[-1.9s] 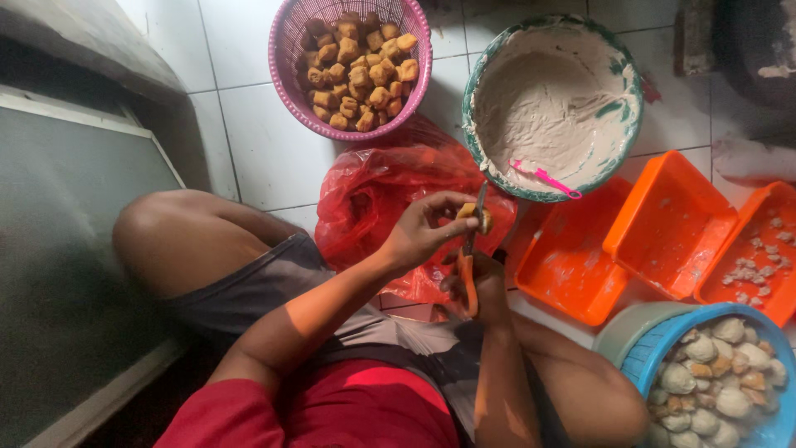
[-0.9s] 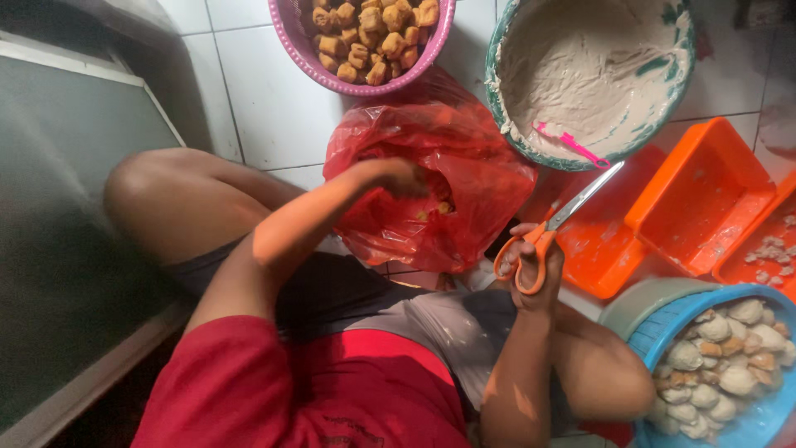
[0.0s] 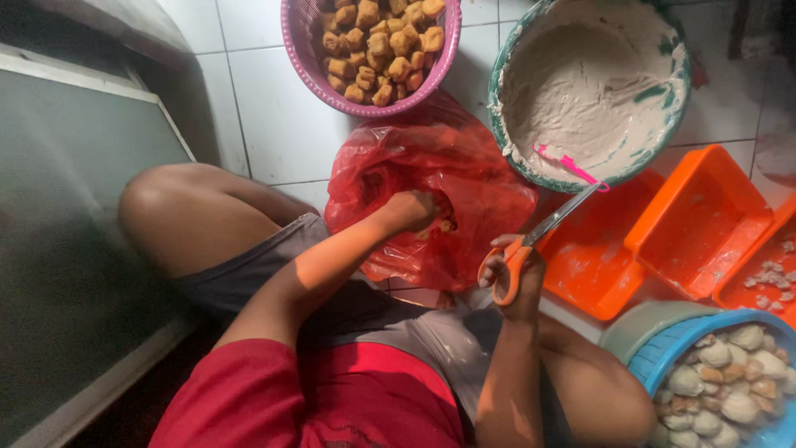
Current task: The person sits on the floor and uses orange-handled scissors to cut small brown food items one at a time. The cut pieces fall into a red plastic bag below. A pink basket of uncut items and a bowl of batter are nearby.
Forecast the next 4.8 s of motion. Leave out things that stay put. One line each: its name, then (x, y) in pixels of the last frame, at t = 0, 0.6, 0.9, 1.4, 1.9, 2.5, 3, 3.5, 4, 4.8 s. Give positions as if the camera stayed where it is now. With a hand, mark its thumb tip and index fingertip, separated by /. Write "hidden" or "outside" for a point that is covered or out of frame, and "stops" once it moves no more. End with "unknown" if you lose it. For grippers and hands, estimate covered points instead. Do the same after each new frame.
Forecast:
orange-handled scissors: (525, 244) (484, 267) (493, 275) (483, 252) (481, 250) (534, 252) (528, 256) (483, 265) (495, 279) (489, 264)
fried tofu cube: hidden (498, 169) (508, 209) (495, 212) (481, 196) (376, 80) stops
fried tofu cube: hidden hidden hidden hidden hidden hidden hidden (482, 174) (505, 177) (502, 229)
left hand: (439, 214)/(429, 209) (495, 166)/(506, 165) (507, 209)/(517, 207) (504, 232)/(508, 216) (475, 202)/(490, 189) (423, 151)/(423, 135) (419, 219)/(423, 207) (477, 182)/(491, 175) (494, 174)/(510, 171) (509, 241)/(519, 222)
right hand: (494, 257)/(503, 248) (496, 317)/(438, 274) (508, 316)/(446, 279) (466, 278)/(458, 268) (470, 273)/(453, 265) (520, 270)/(501, 263) (515, 272)/(499, 268) (495, 312)/(450, 278) (515, 330)/(454, 292) (468, 289)/(464, 277)

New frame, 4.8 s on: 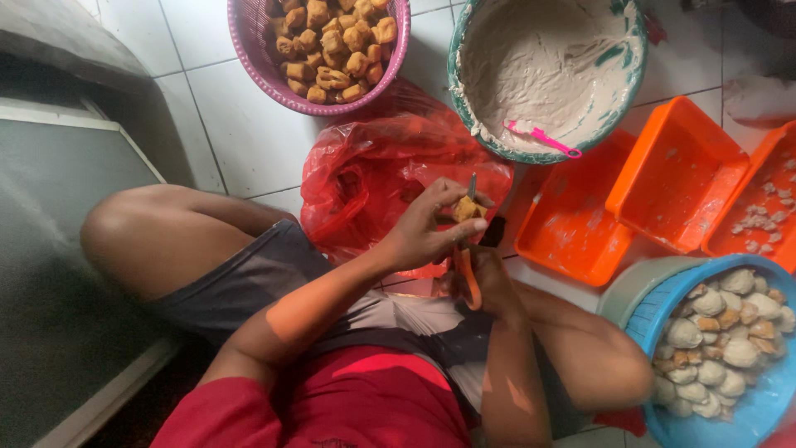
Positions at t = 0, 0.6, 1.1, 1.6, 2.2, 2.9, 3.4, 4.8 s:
orange-handled scissors: (464, 246) (467, 236) (493, 236) (493, 227) (478, 228) (472, 262) (457, 253) (501, 237)
fried tofu cube: (468, 210) (412, 154) hidden hidden hidden hidden hidden hidden
fried tofu cube: hidden hidden hidden hidden hidden (471, 170) (470, 210) hidden
left hand: (476, 222)/(484, 201) (418, 148)/(416, 147) (411, 213)/(407, 208) (426, 229)/(426, 225) (402, 214)/(399, 190) (463, 178)/(472, 172) (468, 223)/(474, 218) (425, 213)/(418, 192)
right hand: (446, 275)/(442, 263) (451, 260)/(440, 254) (478, 263)/(464, 253) (482, 252)/(465, 250) (473, 239)/(453, 249) (496, 315)/(435, 288) (441, 290)/(431, 277) (472, 253)/(470, 243)

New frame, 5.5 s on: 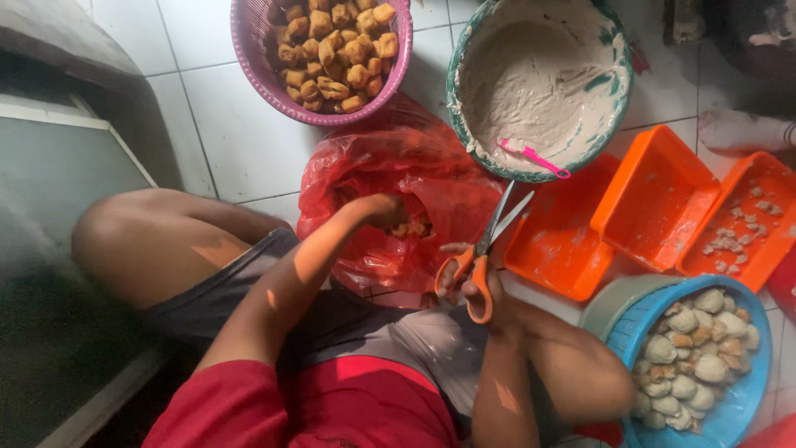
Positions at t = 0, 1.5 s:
orange-handled scissors: (481, 249) (448, 243)
left hand: (398, 229)/(403, 225) (379, 111)/(370, 102)
right hand: (468, 288)/(447, 248) (433, 270)/(422, 261)

